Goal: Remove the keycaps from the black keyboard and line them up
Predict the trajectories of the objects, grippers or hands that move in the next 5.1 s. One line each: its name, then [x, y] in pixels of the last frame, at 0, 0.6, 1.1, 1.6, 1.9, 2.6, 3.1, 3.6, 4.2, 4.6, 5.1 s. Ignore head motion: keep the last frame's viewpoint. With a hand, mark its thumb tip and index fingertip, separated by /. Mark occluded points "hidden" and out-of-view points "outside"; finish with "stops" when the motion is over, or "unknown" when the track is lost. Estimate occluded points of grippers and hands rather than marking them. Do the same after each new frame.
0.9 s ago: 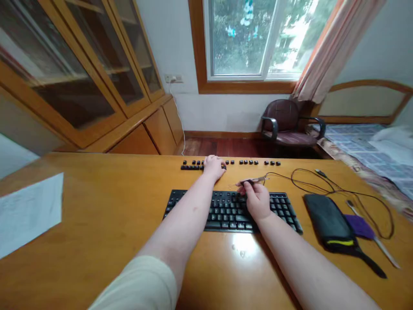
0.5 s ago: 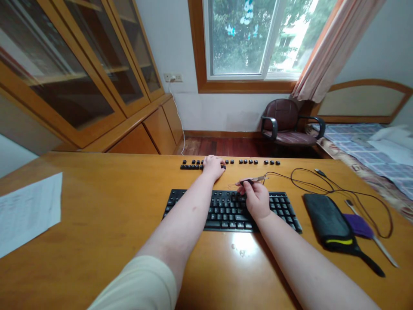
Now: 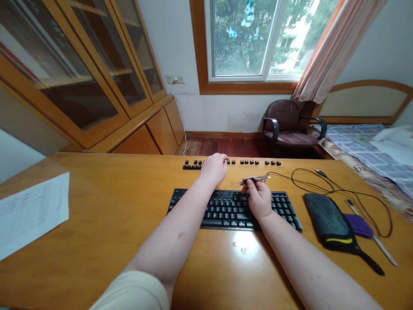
wire keycap puller: [252, 180] [244, 182] [238, 190] [240, 191] [245, 185] [246, 187] [249, 184] [251, 185] [244, 189] [249, 188] [252, 186]
small black keycap: hidden hidden hidden hidden hidden [237, 189] [237, 186] [238, 187] [235, 188] [232, 181] [231, 162]
left hand: [225, 163]/[228, 160] [236, 202]/[235, 194] [237, 203]/[234, 198] [239, 200]/[235, 198] [240, 199]/[240, 194] [236, 193]/[237, 189] [233, 187]/[237, 185] [235, 188]/[237, 186] [235, 188]/[236, 184] [235, 187]/[235, 178] [232, 161]/[235, 160]
right hand: [248, 181]/[243, 183] [242, 185]/[243, 191] [234, 193]/[234, 197] [237, 193]/[239, 197] [242, 187]/[241, 191] [243, 189]/[238, 189] [245, 185]/[240, 186] [246, 187]/[240, 188] [243, 193]/[236, 195] [246, 189]/[241, 194] [247, 187]/[242, 192]

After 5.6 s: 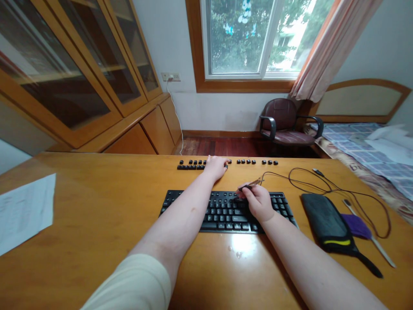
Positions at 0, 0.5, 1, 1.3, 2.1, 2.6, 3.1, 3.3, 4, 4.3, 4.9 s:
wire keycap puller: [247, 186] [247, 186] [247, 187] [247, 187] [248, 186] [261, 180] [254, 185] [250, 185] [242, 193] [249, 188] [243, 190]
left hand: [226, 168]/[230, 162] [226, 169]/[229, 162] [226, 170]/[229, 163] [227, 169]/[228, 162] [226, 169]/[228, 162] [230, 161]/[231, 153] [239, 203]/[241, 191] [240, 205]/[242, 194] [240, 204]/[240, 199] [241, 203]/[242, 196] [227, 194]/[235, 189]
right hand: [244, 189]/[238, 192] [244, 189]/[238, 193] [244, 189]/[238, 192] [244, 189]/[238, 191] [244, 189]/[239, 192] [257, 180]/[251, 182] [250, 188]/[250, 190] [247, 187]/[247, 192] [239, 198]/[239, 200] [244, 191]/[244, 194] [240, 193]/[241, 198]

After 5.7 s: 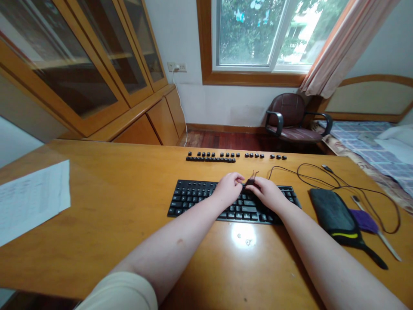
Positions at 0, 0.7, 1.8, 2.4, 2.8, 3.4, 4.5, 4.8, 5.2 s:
wire keycap puller: [251, 182] [248, 184] [259, 176] [264, 174] [266, 177] [260, 183] [247, 157] [246, 156] [248, 153]
wide black keycap: hidden hidden [247, 186] [248, 183] [247, 179] [250, 181] [240, 161] stops
left hand: [237, 184]/[243, 181] [239, 183]/[244, 181] [250, 194]/[249, 190] [248, 186]/[248, 184] [243, 179]/[244, 175] [247, 180]/[246, 179] [243, 179]/[244, 186] stops
right hand: [247, 186]/[246, 187] [247, 188]/[245, 190] [256, 179]/[253, 184] [260, 176]/[256, 180] [259, 180]/[259, 178] [250, 185]/[250, 179] [243, 163]/[245, 160] [243, 163]/[244, 160] [244, 158]/[246, 156]

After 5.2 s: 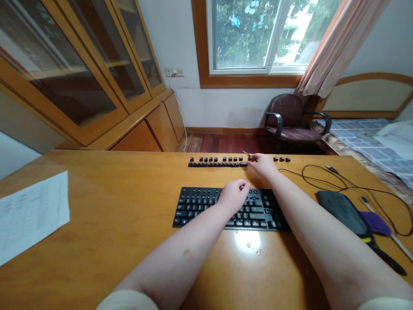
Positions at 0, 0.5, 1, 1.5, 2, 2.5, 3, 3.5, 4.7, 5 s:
wire keycap puller: [252, 157] [285, 178] [272, 187] [258, 187] [257, 185] [260, 195] [262, 191] [271, 187] stops
black keyboard: [239, 208] [241, 208] [226, 209] stops
left hand: [249, 185]/[250, 192] [262, 204]/[261, 201] [253, 204]/[247, 200] [255, 203]/[251, 197] [256, 204]/[252, 198] [256, 203]/[253, 197] [256, 201]/[254, 196] [255, 194]/[254, 190] [254, 192]/[256, 187] [255, 192]/[257, 187]
right hand: [247, 161]/[249, 159] [282, 180]/[279, 177] [270, 191]/[269, 187] [256, 192]/[256, 189] [256, 190]/[256, 189] [257, 200]/[254, 200] [259, 194]/[257, 195] [265, 190]/[260, 191] stops

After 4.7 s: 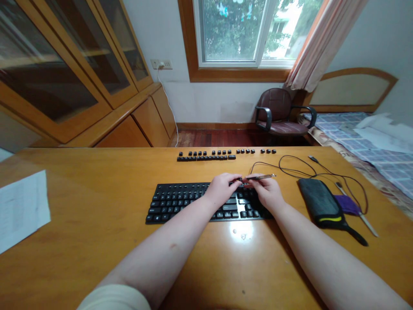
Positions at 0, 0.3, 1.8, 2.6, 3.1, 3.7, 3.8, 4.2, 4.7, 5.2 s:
wire keycap puller: [256, 177] [256, 177] [274, 166] stops
small black keycap: [242, 180] [242, 179] [241, 153] stops
left hand: [240, 182]/[242, 178] [241, 183]/[243, 178] [240, 158]/[240, 153] [241, 157]/[241, 152] [243, 157]/[244, 154] [243, 158]/[244, 154] [244, 158]/[245, 153] [237, 150]/[238, 149] [245, 159]/[242, 155] [245, 158]/[243, 153]
right hand: [250, 181]/[245, 180] [250, 181]/[244, 179] [272, 166]/[266, 168] stops

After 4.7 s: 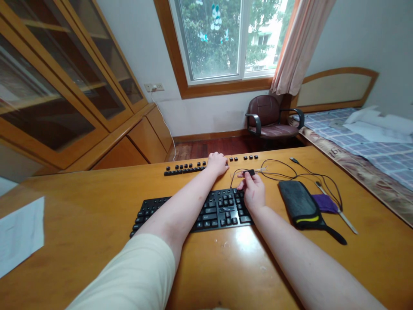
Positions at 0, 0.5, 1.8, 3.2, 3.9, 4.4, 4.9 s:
wire keycap puller: [250, 173] [250, 173] [227, 186] [229, 187] [236, 182] stops
left hand: [230, 167]/[227, 164] [229, 166]/[227, 162] [227, 202]/[224, 196] [228, 199]/[226, 196] [228, 197]/[228, 189] [226, 195]/[227, 190] [226, 195]/[228, 189]
right hand: [248, 172]/[244, 174] [248, 173]/[244, 175] [226, 189]/[228, 194] [228, 191]/[229, 195] [232, 184]/[230, 189] stops

